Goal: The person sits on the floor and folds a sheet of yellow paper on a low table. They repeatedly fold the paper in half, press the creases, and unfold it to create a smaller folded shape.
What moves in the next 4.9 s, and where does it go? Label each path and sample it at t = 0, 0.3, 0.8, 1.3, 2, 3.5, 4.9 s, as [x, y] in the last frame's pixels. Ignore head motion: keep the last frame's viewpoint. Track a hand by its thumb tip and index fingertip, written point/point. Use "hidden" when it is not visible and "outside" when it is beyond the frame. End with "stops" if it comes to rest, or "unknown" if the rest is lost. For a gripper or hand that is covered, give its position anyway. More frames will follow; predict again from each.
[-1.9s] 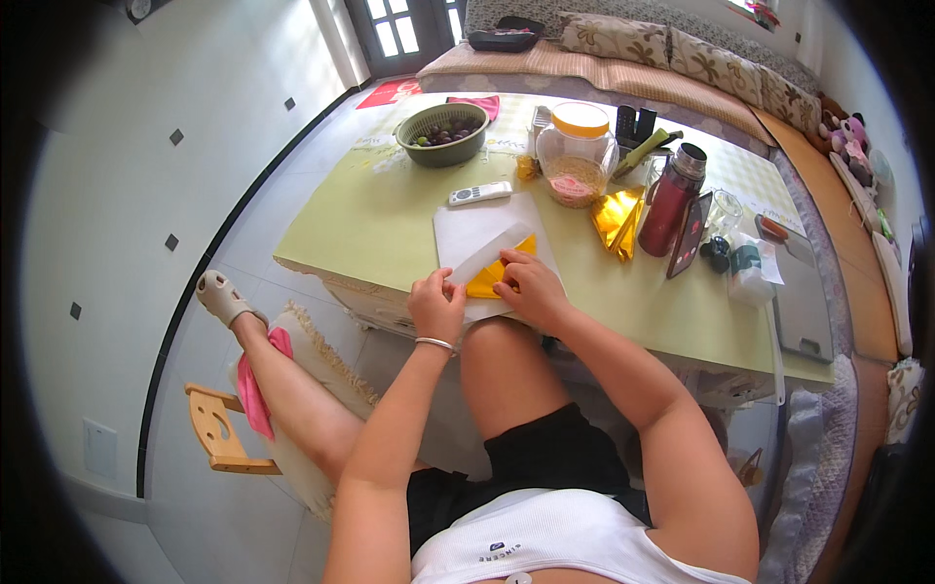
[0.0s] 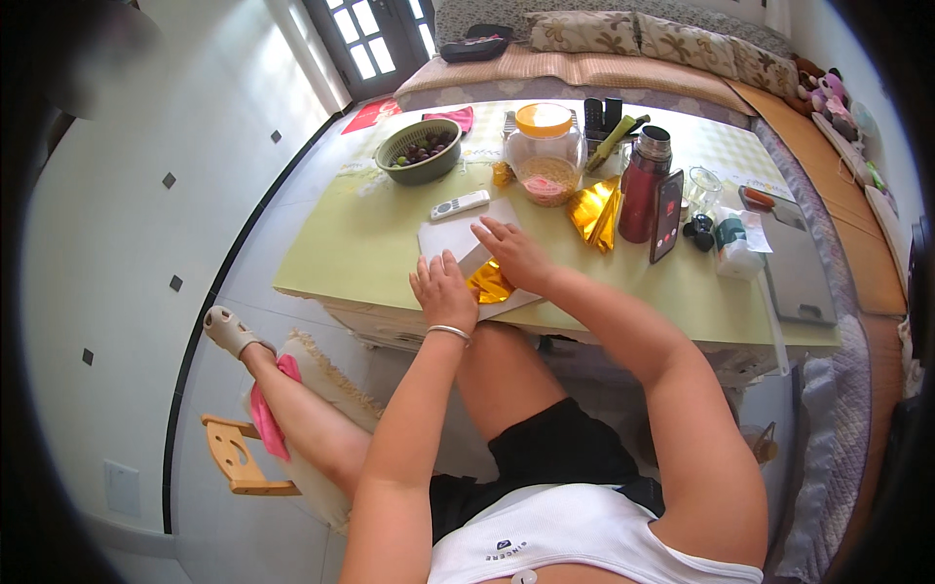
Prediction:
gold foil paper sheet with white back: [488, 276] [494, 280] [490, 282] [495, 283] [498, 307] [399, 392] [401, 408]
left hand: [465, 279]/[451, 262] [474, 284]/[472, 283] [521, 332]/[484, 284] [507, 347]/[496, 289] [494, 336]/[477, 300] [371, 425]/[365, 419] [382, 437]/[378, 429]
right hand: [499, 255]/[478, 228] [500, 264]/[479, 255] [507, 277]/[493, 252] [510, 299]/[501, 253] [521, 317]/[519, 284] [427, 384]/[427, 371] [432, 396]/[430, 394]

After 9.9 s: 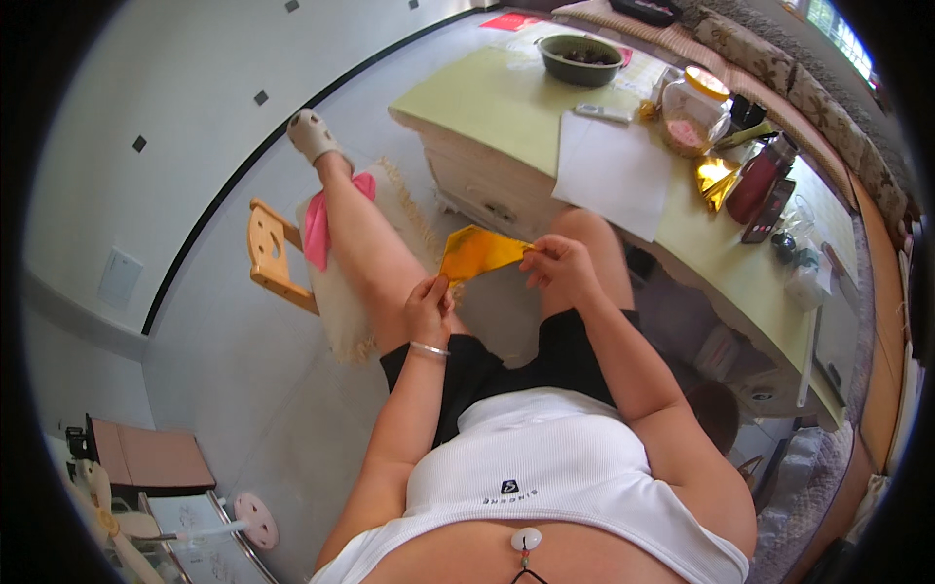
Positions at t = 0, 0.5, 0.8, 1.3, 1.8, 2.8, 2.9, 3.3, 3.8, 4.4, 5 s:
gold foil paper sheet with white back: [478, 253] [477, 252] [496, 245] [601, 202] [700, 171] [713, 176] stops
left hand: [441, 279]/[441, 277] [438, 278]/[438, 278] [451, 271]/[452, 270] [546, 227]/[544, 224] [669, 188]/[665, 191] [580, 173]/[589, 166] [564, 179]/[579, 171] [543, 199]/[577, 179] [548, 207]/[569, 184] [555, 173]/[549, 159] [560, 168]/[569, 144]
right hand: [528, 255]/[525, 253] [522, 247]/[516, 253] [541, 236]/[536, 242] [649, 196]/[637, 198] [733, 250]/[729, 245] [721, 252]/[720, 242] [702, 251]/[705, 230] [652, 248]/[638, 217] [649, 238]/[644, 224] [653, 192]/[656, 193] [651, 196]/[662, 176]

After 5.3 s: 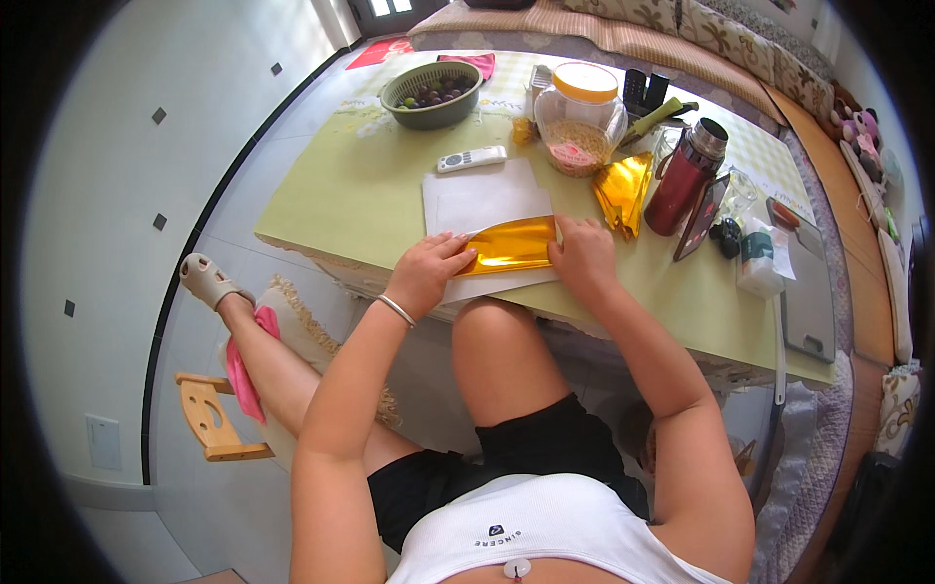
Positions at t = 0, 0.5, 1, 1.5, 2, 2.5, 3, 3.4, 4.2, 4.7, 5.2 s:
left hand: [457, 266]/[473, 253] [464, 256]/[478, 241] [483, 277]/[472, 242] [471, 268]/[467, 239] [473, 271]/[472, 240] [473, 271]/[470, 240] [492, 295]/[465, 241] [465, 302]/[445, 253] [436, 231]/[433, 228] [438, 241]/[438, 245] [446, 254]/[442, 262]
right hand: [556, 242]/[560, 208] [481, 300]/[487, 240] [486, 292]/[490, 241] [493, 250]/[496, 203] [493, 263]/[501, 204] [474, 303]/[476, 243] [521, 298]/[528, 238] [522, 296]/[528, 238] [542, 228]/[539, 214] [546, 216]/[543, 223] [555, 235]/[556, 243]

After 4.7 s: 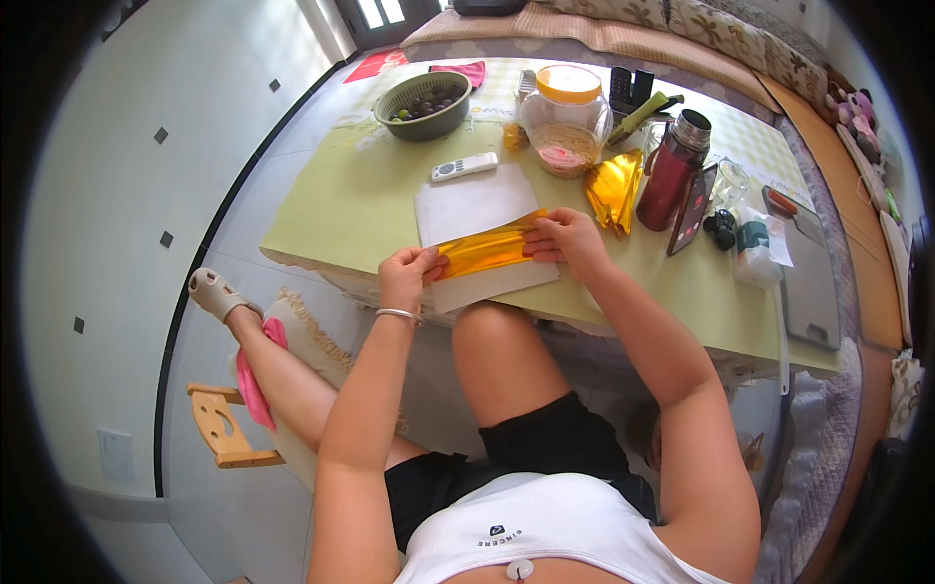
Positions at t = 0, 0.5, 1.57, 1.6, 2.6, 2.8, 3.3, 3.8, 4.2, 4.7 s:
gold foil paper sheet with white back: [484, 248] [497, 263] [495, 267] [495, 267] [485, 267] [486, 269] [494, 269] stops
left hand: [433, 248]/[434, 252] [441, 260]/[438, 268] [443, 270]/[428, 279] [443, 271]/[428, 280] [460, 279]/[485, 264] [447, 276]/[469, 257] [495, 324]/[464, 266] [496, 315]/[462, 264] [502, 314]/[461, 267] [490, 277]/[471, 269]
right hand: [537, 218]/[535, 224] [547, 236]/[549, 243] [544, 257]/[556, 262] [544, 258]/[556, 262] [497, 296]/[492, 255] [486, 316]/[490, 259] [511, 308]/[521, 251] unknown

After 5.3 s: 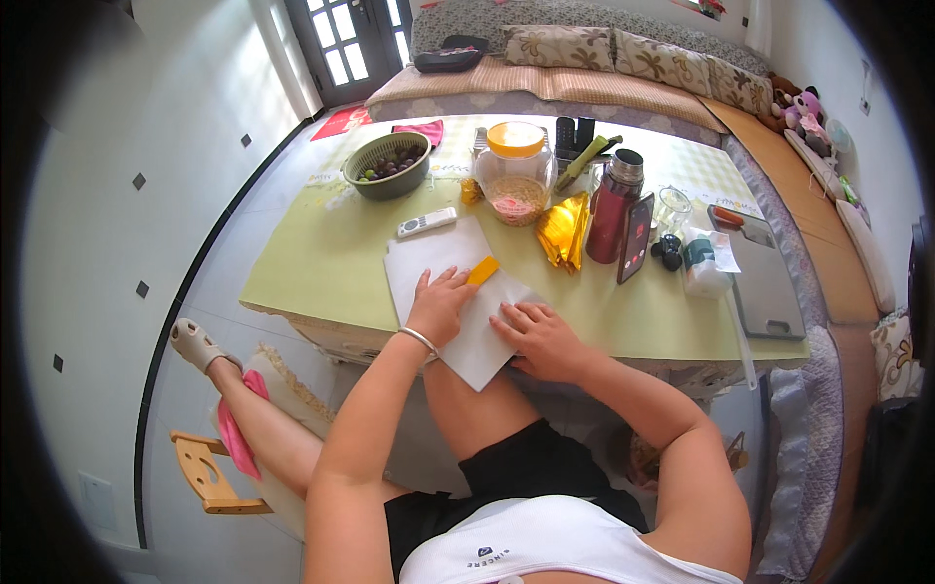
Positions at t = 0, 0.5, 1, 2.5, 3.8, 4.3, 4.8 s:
gold foil paper sheet with white back: [478, 308] [451, 308] [451, 307] [450, 297] [445, 283] [447, 293] [438, 294]
left hand: [462, 304]/[470, 289] [437, 359]/[436, 353] [417, 323]/[412, 321] [482, 343]/[454, 298] [484, 349]/[457, 298] [433, 324]/[426, 290] [464, 325]/[457, 318]
right hand: [520, 359]/[496, 318] [486, 343]/[489, 337] [486, 299]/[496, 300] [497, 281]/[506, 285] [476, 342]/[482, 288] [478, 333]/[478, 300] [490, 306]/[487, 301]

